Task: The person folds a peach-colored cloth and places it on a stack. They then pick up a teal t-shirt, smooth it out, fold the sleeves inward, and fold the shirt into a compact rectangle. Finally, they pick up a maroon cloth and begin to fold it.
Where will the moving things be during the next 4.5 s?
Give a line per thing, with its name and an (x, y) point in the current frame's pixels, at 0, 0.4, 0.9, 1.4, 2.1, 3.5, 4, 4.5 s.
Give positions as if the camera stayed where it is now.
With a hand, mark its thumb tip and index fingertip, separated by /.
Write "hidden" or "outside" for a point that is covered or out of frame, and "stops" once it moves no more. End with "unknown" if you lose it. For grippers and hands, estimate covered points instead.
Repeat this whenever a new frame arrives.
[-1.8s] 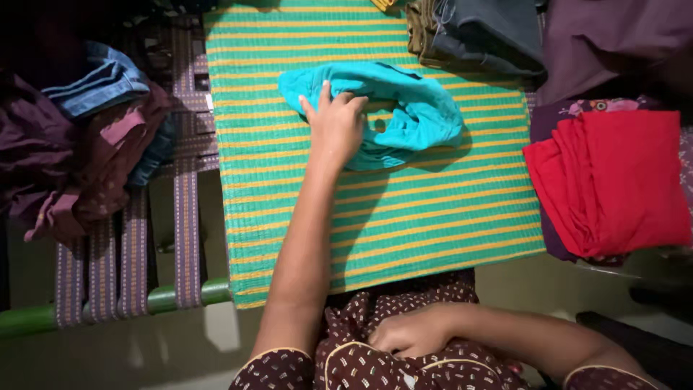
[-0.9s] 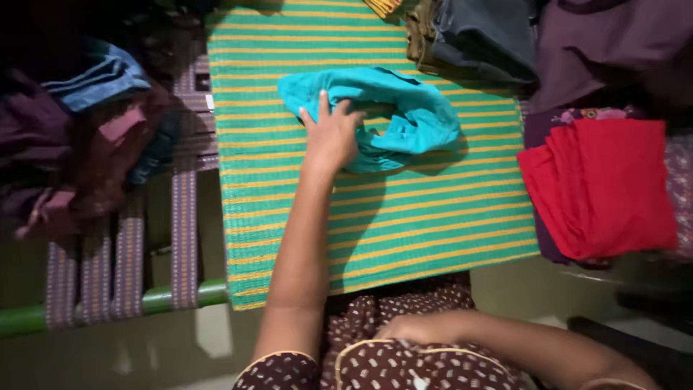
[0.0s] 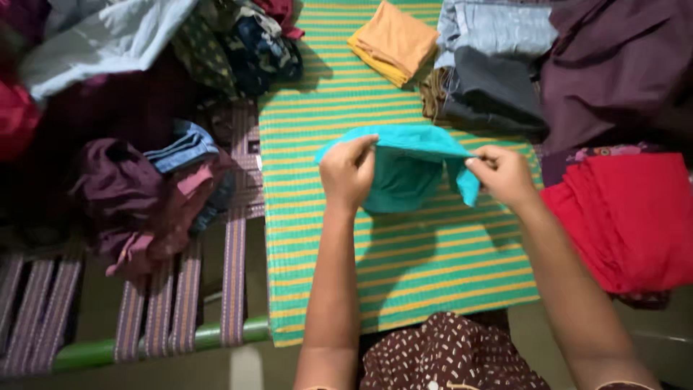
teal t-shirt: (403, 160) (374, 139) (362, 150) (393, 145) (450, 146) (392, 204) (385, 206) (391, 202)
left hand: (372, 147)/(376, 139) (361, 137)/(360, 106) (348, 197)/(342, 172) (316, 146)/(319, 164) (297, 139)/(295, 126) (337, 276)/(344, 260) (374, 232)/(357, 201) (375, 150)/(363, 154)
right hand: (470, 163)/(469, 160) (429, 144)/(430, 108) (414, 163)/(404, 150) (441, 145)/(442, 125) (541, 108)/(549, 86) (466, 260)/(464, 249) (391, 190)/(388, 160) (428, 141)/(428, 133)

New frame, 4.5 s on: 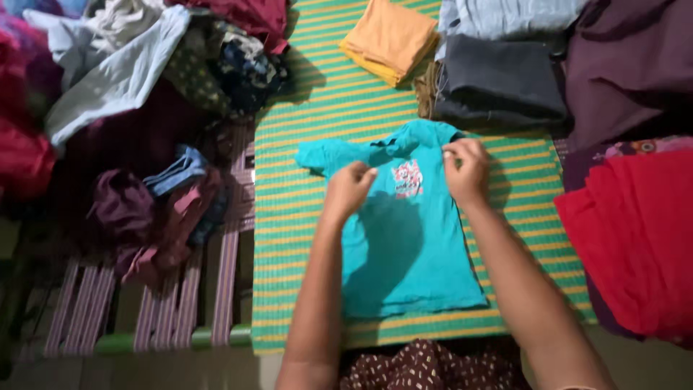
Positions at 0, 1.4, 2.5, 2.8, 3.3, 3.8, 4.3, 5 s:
left hand: (375, 171)/(367, 174) (394, 181)/(395, 165) (366, 170)/(374, 158) (299, 174)/(274, 167) (307, 169)/(304, 176) (286, 174)/(287, 176) (323, 170)/(310, 147) (389, 198)/(364, 163)
right hand: (443, 155)/(443, 146) (420, 181)/(417, 165) (466, 155)/(469, 134) (420, 177)/(412, 165) (398, 202)/(392, 194) (398, 202)/(393, 195) (397, 203)/(392, 196) (387, 153)/(376, 144)

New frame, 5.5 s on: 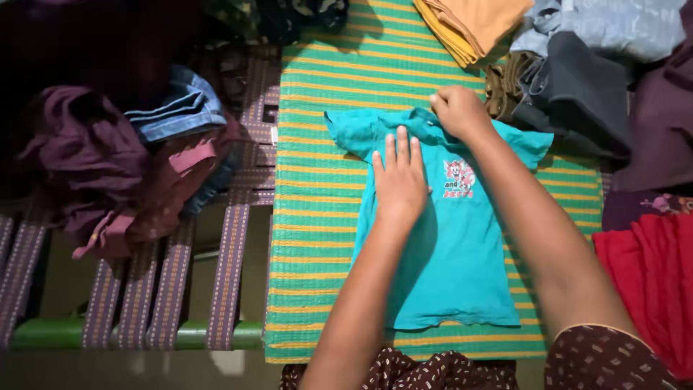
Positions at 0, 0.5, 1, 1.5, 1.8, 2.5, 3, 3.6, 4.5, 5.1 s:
teal t-shirt: (439, 217) (443, 216) (441, 218) (433, 216) (417, 211) (431, 220) (445, 234) (451, 224) (423, 216) (413, 216)
left hand: (428, 187)/(412, 137) (432, 188)/(412, 139) (431, 191)/(410, 142) (433, 182)/(411, 137) (439, 190)/(435, 145) (470, 312)/(473, 257) (450, 348)/(469, 335) (395, 319)/(414, 310) (322, 305)/(348, 312) (324, 192)/(327, 171)
right hand: (429, 102)/(433, 102) (422, 130)/(393, 110) (424, 84)/(427, 82) (504, 166)/(505, 158) (508, 158)/(528, 144) (532, 150)/(556, 125) (525, 169)/(538, 148) (515, 172)/(500, 160) (518, 179)/(512, 178) (501, 205)/(506, 197)

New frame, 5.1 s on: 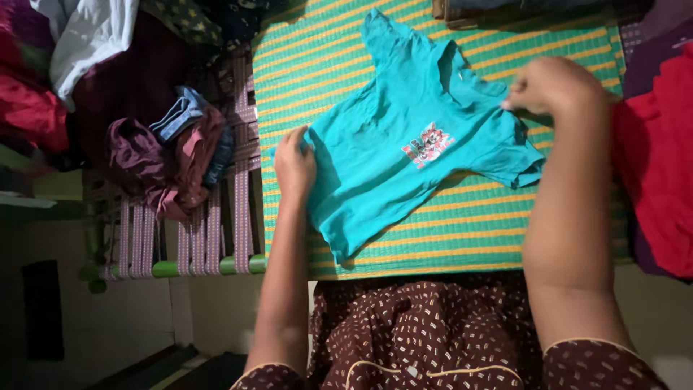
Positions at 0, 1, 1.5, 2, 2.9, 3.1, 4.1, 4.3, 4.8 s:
teal t-shirt: (398, 146) (392, 135) (378, 139) (363, 145) (369, 135) (383, 129) (365, 125) (363, 127) (368, 129)
left hand: (309, 146)/(305, 127) (426, 122)/(405, 86) (426, 117)/(408, 80) (350, 114)/(337, 94) (358, 93)/(323, 79) (356, 90)/(320, 78) (284, 114)/(261, 109) (287, 116)/(262, 111) (280, 121)/(283, 106)
right hand: (502, 107)/(512, 98) (489, 126)/(487, 114) (496, 85)/(503, 82) (386, 139)/(381, 102) (368, 42)/(356, 27) (399, 10)/(387, 9) (405, 9)/outside (402, 10)/outside (408, 12)/(399, 8)

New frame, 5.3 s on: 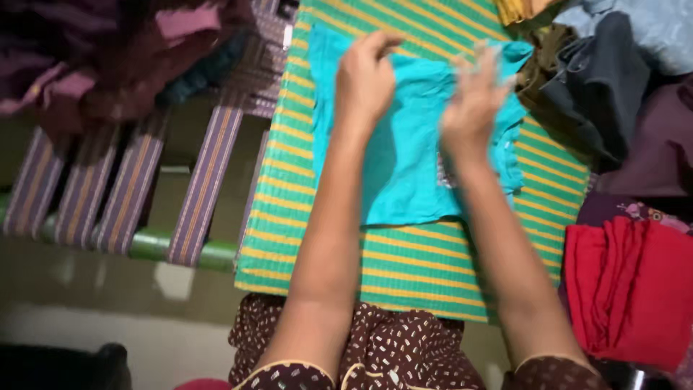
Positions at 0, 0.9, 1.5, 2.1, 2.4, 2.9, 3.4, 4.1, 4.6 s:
teal t-shirt: (412, 139) (424, 135) (416, 137) (410, 143) (417, 141) (420, 144) (431, 149) (440, 154) (433, 163)
left hand: (382, 52)/(394, 34) (394, 67)/(377, 33) (393, 73)/(372, 34) (390, 83)/(377, 40) (390, 88)/(381, 46) (375, 140)/(380, 97) (318, 238)/(329, 212) (312, 228)/(323, 217) (472, 271)/(475, 266)
right hand: (458, 94)/(458, 58) (381, 134)/(392, 94) (447, 99)/(476, 71) (447, 127)/(474, 96) (379, 178)/(399, 141) (455, 227)/(479, 194) (476, 261)/(487, 234) (507, 273)/(503, 255) (487, 277)/(497, 246)

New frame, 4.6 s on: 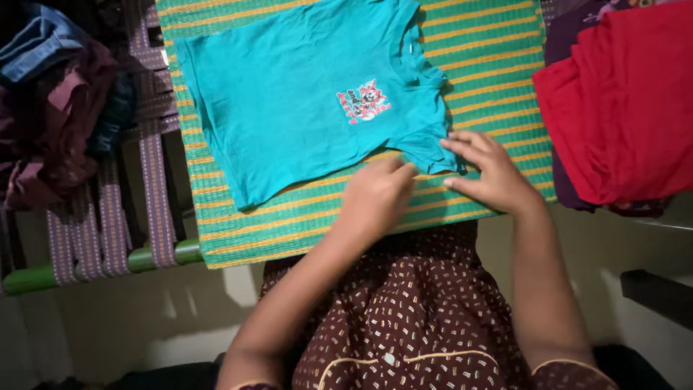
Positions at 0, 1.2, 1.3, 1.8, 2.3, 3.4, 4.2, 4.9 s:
teal t-shirt: (314, 95) (314, 102) (315, 101) (314, 106) (313, 110) (313, 107) (328, 115) (334, 155)
left hand: (409, 182)/(408, 176) (404, 181)/(403, 172) (404, 184)/(403, 173) (413, 188)/(413, 178) (415, 187)/(418, 174) (419, 204)/(414, 197) (263, 226)/(258, 197) (228, 242)/(239, 236)
right hand: (448, 178)/(444, 141) (436, 145)/(441, 119) (434, 144)/(438, 117) (453, 140)/(453, 127) (438, 184)/(442, 156) (431, 202)/(430, 164) (486, 191)/(457, 170) (511, 207)/(491, 202)

